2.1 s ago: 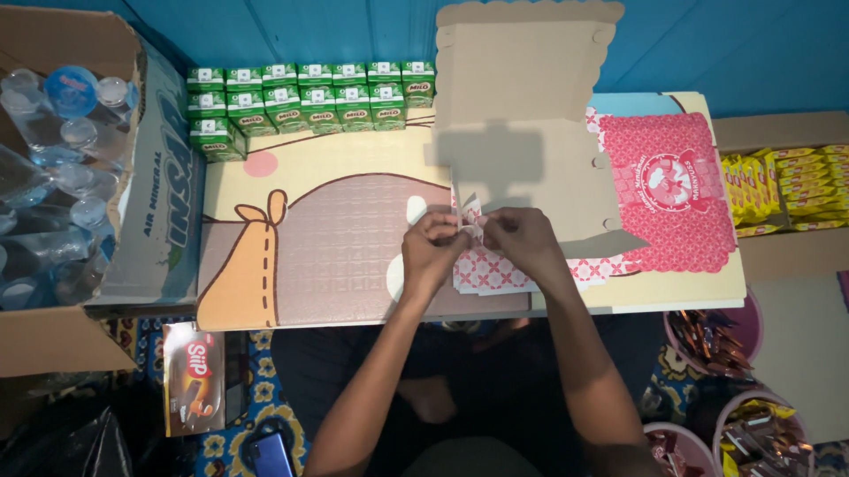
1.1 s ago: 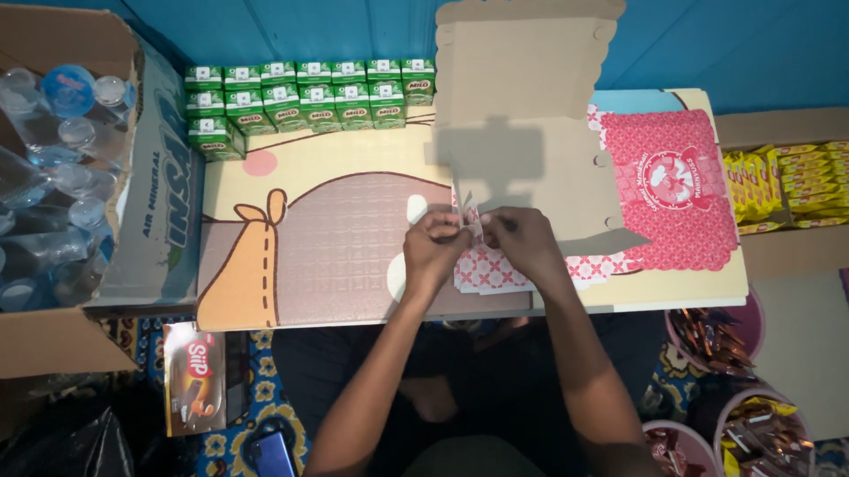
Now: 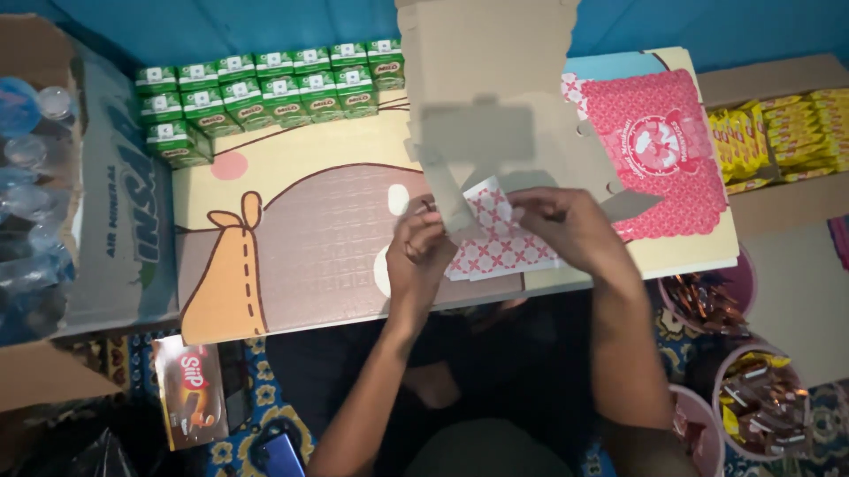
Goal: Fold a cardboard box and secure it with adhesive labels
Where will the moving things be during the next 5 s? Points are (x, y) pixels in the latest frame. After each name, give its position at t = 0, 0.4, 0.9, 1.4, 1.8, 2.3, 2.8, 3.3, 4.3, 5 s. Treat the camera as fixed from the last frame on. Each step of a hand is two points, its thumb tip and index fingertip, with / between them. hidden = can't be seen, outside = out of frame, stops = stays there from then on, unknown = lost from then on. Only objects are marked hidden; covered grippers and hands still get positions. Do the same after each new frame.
pink patterned cardboard box with brown interior: (504, 146) (529, 133) (573, 145) (579, 139) (578, 140) (574, 146) (558, 148) (557, 153) (500, 183) (492, 216)
left hand: (455, 241)/(437, 217) (559, 268)/(546, 226) (603, 212)/(580, 156) (612, 167)/(623, 150) (607, 174)/(616, 155) (601, 204)/(599, 186) (567, 205)/(568, 194) (591, 214)/(589, 201) (465, 250)/(449, 224) (427, 291)/(430, 275)
right hand: (525, 221)/(504, 200) (658, 176)/(640, 164) (685, 168)/(659, 157) (654, 152)/(644, 141) (652, 170)/(638, 172) (632, 183)/(628, 173) (619, 196)/(613, 197) (606, 195)/(610, 205) (517, 259)/(516, 229) (476, 310)/(478, 306)

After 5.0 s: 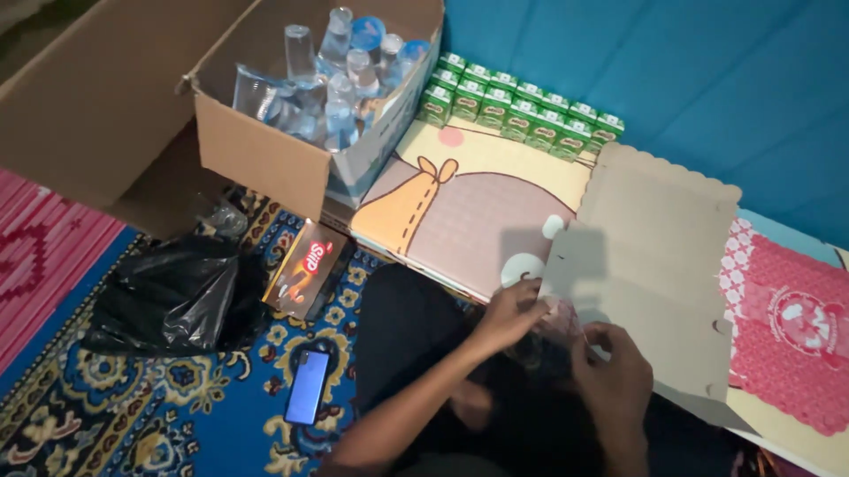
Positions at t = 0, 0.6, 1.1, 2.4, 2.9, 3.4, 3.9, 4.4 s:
pink patterned cardboard box with brown interior: (646, 272) (646, 280) (666, 267) (674, 261) stops
left hand: (550, 300)/(557, 292) (541, 313)/(548, 302) (572, 305)/(564, 285) (599, 313)/(596, 301) stops
right hand: (584, 339)/(587, 336) (574, 344)/(579, 346) (601, 335)/(609, 330) (613, 326)/(608, 324) (612, 325)/(609, 319) (615, 325)/(613, 317) (617, 330)/(612, 309) (613, 320)/(608, 308)

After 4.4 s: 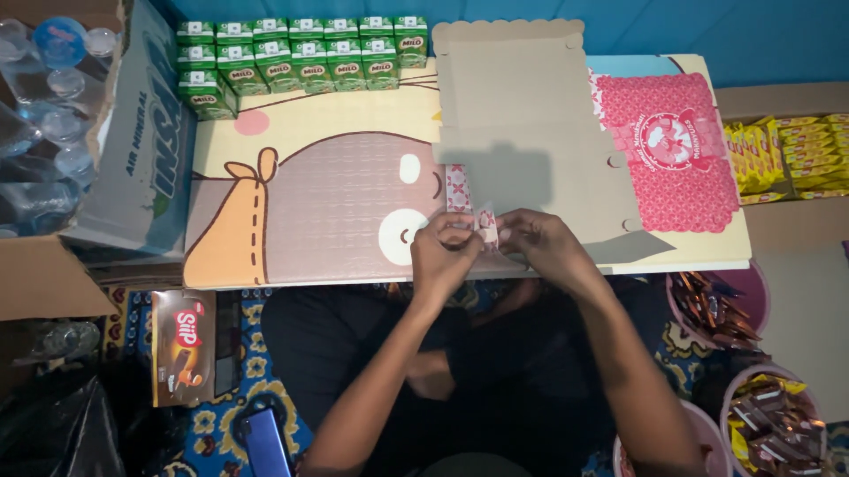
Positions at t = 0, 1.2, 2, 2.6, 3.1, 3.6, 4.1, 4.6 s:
left hand: (480, 237)/(475, 223) (482, 241)/(476, 225) (479, 238)/(473, 225) (477, 243)/(475, 225) (477, 247)/(481, 226) (462, 242)/(484, 235) (453, 239)/(483, 237) (458, 236)/(480, 240)
right hand: (499, 236)/(491, 225) (494, 240)/(492, 229) (487, 242)/(484, 229) (482, 240)/(480, 226) (481, 240)/(480, 226) (486, 239)/(483, 229) stops

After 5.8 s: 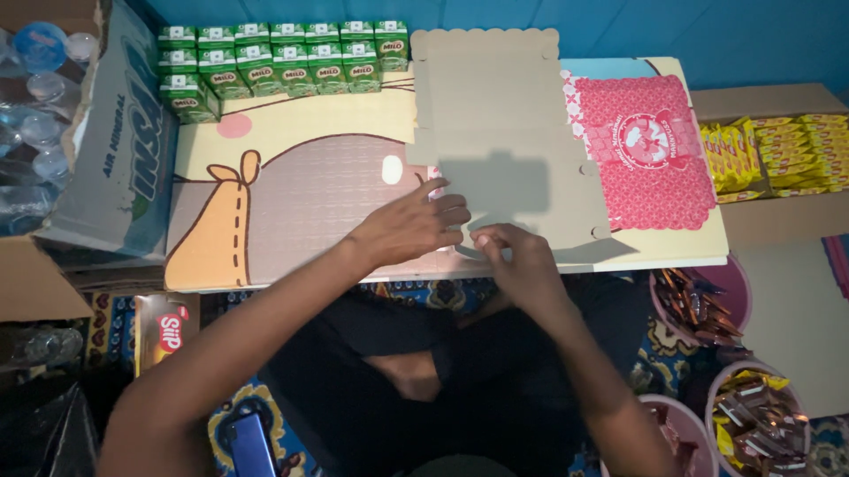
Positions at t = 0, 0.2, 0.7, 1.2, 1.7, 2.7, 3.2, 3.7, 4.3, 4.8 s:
left hand: (436, 234)/(456, 235) (430, 237)/(455, 231) (460, 269)/(450, 227) (458, 255)/(452, 221) (460, 258)/(427, 197) (487, 257)/(418, 196) (483, 242)/(426, 194) (477, 238)/(421, 188) stops
right hand: (480, 237)/(473, 231) (479, 245)/(470, 238) (465, 262)/(456, 250) (466, 258)/(450, 244) (451, 261)/(453, 247) (519, 273)/(532, 251) (495, 274)/(518, 246) (474, 263)/(503, 225) (466, 268)/(494, 232) (465, 265)/(493, 226)

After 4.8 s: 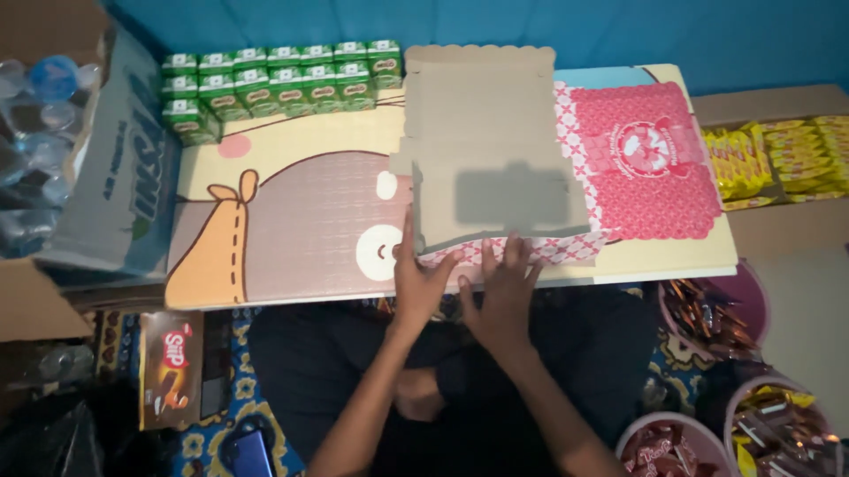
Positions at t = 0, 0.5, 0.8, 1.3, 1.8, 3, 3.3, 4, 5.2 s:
left hand: (465, 253)/(406, 205) (504, 289)/(492, 249) (575, 296)/(578, 266) (586, 265)/(599, 246) (586, 271)/(586, 265) (552, 237)/(565, 220) (556, 242)/(564, 206) (557, 245)/(566, 237) (557, 240)/(551, 239)
right hand: (460, 279)/(486, 240) (580, 288)/(651, 265) (604, 273)/(616, 254) (586, 260)/(601, 242) (584, 262)/(585, 249) (570, 253)/(573, 238) (566, 254)/(566, 233) (568, 247)/(563, 231) (557, 251)/(556, 229)

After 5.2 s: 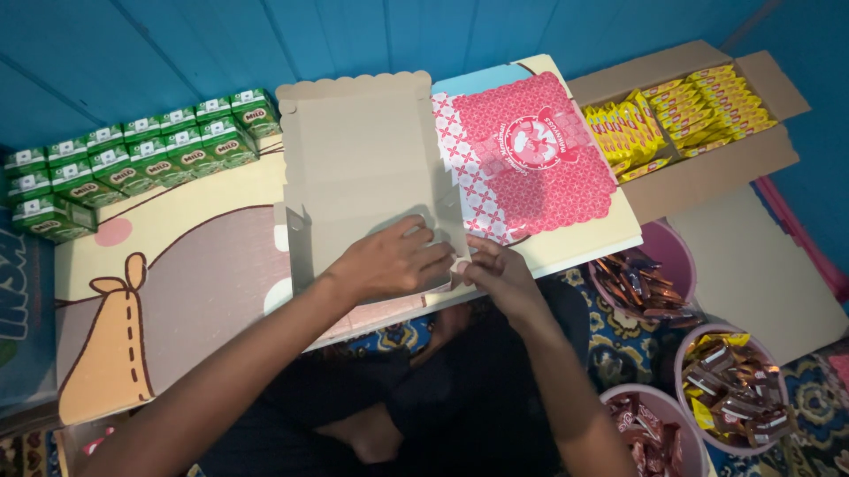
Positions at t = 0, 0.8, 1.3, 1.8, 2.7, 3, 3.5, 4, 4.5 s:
left hand: (446, 261)/(440, 261) (441, 272)/(433, 268) (440, 270)/(435, 265) (437, 260)/(426, 257) (433, 274)/(436, 265) (433, 271)/(439, 263) (447, 269)/(440, 260) stops
right hand: (461, 266)/(461, 241) (460, 267)/(459, 239) (453, 269)/(455, 241) (444, 273)/(450, 238) (436, 273)/(445, 238) (435, 272)/(447, 234) (451, 269)/(461, 241) stops

